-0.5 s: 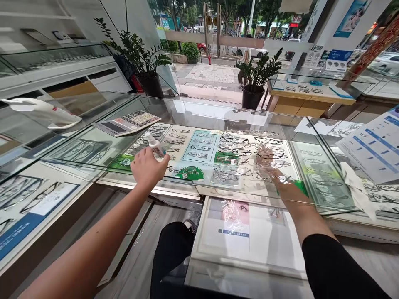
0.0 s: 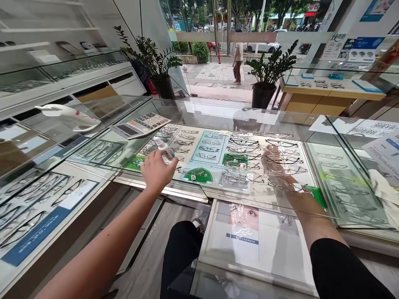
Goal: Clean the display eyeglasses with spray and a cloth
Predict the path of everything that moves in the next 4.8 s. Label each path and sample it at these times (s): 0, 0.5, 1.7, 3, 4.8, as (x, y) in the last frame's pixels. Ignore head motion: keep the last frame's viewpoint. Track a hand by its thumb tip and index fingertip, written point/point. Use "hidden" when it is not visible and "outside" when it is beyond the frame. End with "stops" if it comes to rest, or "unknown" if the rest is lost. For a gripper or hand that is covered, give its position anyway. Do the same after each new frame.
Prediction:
small clear spray bottle: (166, 152) (167, 150) (166, 150) (134, 148) (134, 148)
white display drawer: (256, 241) (256, 241) (256, 241) (266, 246) (267, 252)
thin metal eyeglasses: hidden (252, 209) (239, 123) (247, 133) (247, 133)
left hand: (174, 156)/(166, 154) (174, 156)/(167, 151) (174, 157)/(168, 153) (156, 172)/(157, 167) (238, 180)/(239, 172)

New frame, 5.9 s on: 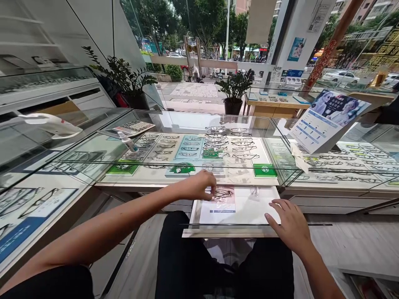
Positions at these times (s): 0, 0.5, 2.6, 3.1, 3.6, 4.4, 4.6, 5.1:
dark wire-frame eyeglasses: (223, 194) (196, 143) (184, 151) stops
dark thin-rimmed eyeglasses: hidden hidden hidden hidden (210, 175) (184, 141) (182, 134) (187, 142)
left hand: (211, 195)/(210, 195) (191, 147)/(190, 148) (167, 146)/(168, 144) (168, 146)/(170, 144) stops

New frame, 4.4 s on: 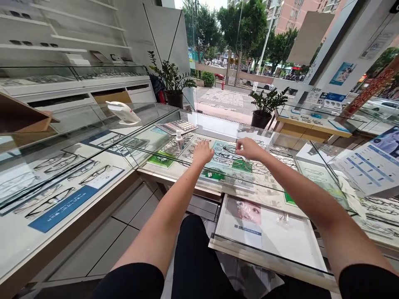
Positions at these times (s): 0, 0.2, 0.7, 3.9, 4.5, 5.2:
dark thin-rimmed eyeglasses: (231, 149) (226, 141) (226, 148) hidden hidden hidden
thin-rimmed eyeglasses: hidden hidden hidden (242, 167) (239, 148) (228, 142)
right hand: (238, 152)/(238, 152) (232, 142)/(232, 142) (232, 149)/(233, 149) (230, 182)/(229, 176) (241, 152)/(239, 151) (225, 140)/(227, 135)

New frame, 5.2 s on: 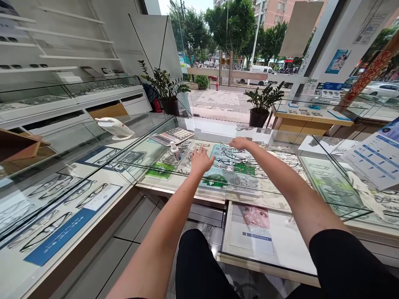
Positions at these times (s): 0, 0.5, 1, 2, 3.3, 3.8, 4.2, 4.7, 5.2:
white display drawer: (271, 237) (277, 238) (273, 235) (256, 216) stops
cream cleaning cloth: (363, 191) (363, 191) (363, 191) (363, 191) (363, 191) (363, 191) (363, 191) (356, 177) (354, 174)
left hand: (213, 155)/(204, 147) (213, 153)/(204, 146) (213, 154)/(205, 147) (214, 159)/(208, 153) (209, 163)/(202, 155) (208, 164)/(203, 157) (210, 163)/(203, 155) (211, 161)/(203, 155) (211, 160)/(206, 155)
right hand: (223, 145)/(225, 139) (279, 234)/(269, 209) (331, 242)/(331, 219) (311, 199)/(322, 182) unknown

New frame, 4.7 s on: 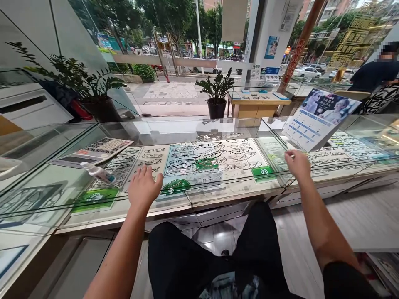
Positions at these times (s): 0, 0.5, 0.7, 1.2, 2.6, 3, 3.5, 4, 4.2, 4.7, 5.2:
cream cleaning cloth: (291, 150) (289, 148) (260, 173) (217, 196) (203, 230) (202, 235) (159, 258) (117, 274) (121, 247) (128, 214) (133, 187)
round metal eyeglasses with dark tips: hidden hidden hidden hidden hidden hidden hidden hidden (218, 180) (232, 176) (247, 172)
left hand: (159, 172)/(149, 167) (156, 172)/(153, 167) (169, 173)/(171, 170) (215, 188)/(211, 192) (204, 217)/(211, 217) (195, 223)/(203, 229) (166, 247)/(176, 236) (113, 252)/(134, 240) (115, 234)/(126, 220) unknown
right hand: (283, 156)/(283, 156) (288, 146)/(287, 147) (260, 157)/(256, 162) (220, 191)/(214, 192) (216, 226)/(217, 214) (210, 229)/(196, 224) (155, 218)/(165, 222) (165, 204)/(172, 207) (221, 175)/(218, 179) unknown

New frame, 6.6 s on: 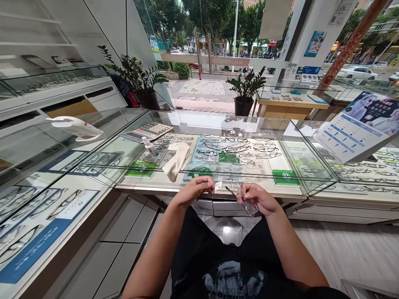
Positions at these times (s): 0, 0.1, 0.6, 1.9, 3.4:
round metal eyeglasses with dark tips: (243, 198) (243, 197) (239, 194) (291, 201) (303, 208)
left hand: (214, 181)/(211, 188) (212, 178)/(211, 185) (233, 184)/(226, 188) (213, 156)/(213, 148) (239, 157)/(237, 145)
right hand: (244, 195)/(246, 196) (244, 195)/(246, 196) (245, 190)/(246, 193) (299, 198)/(300, 201) (311, 208)/(309, 208)

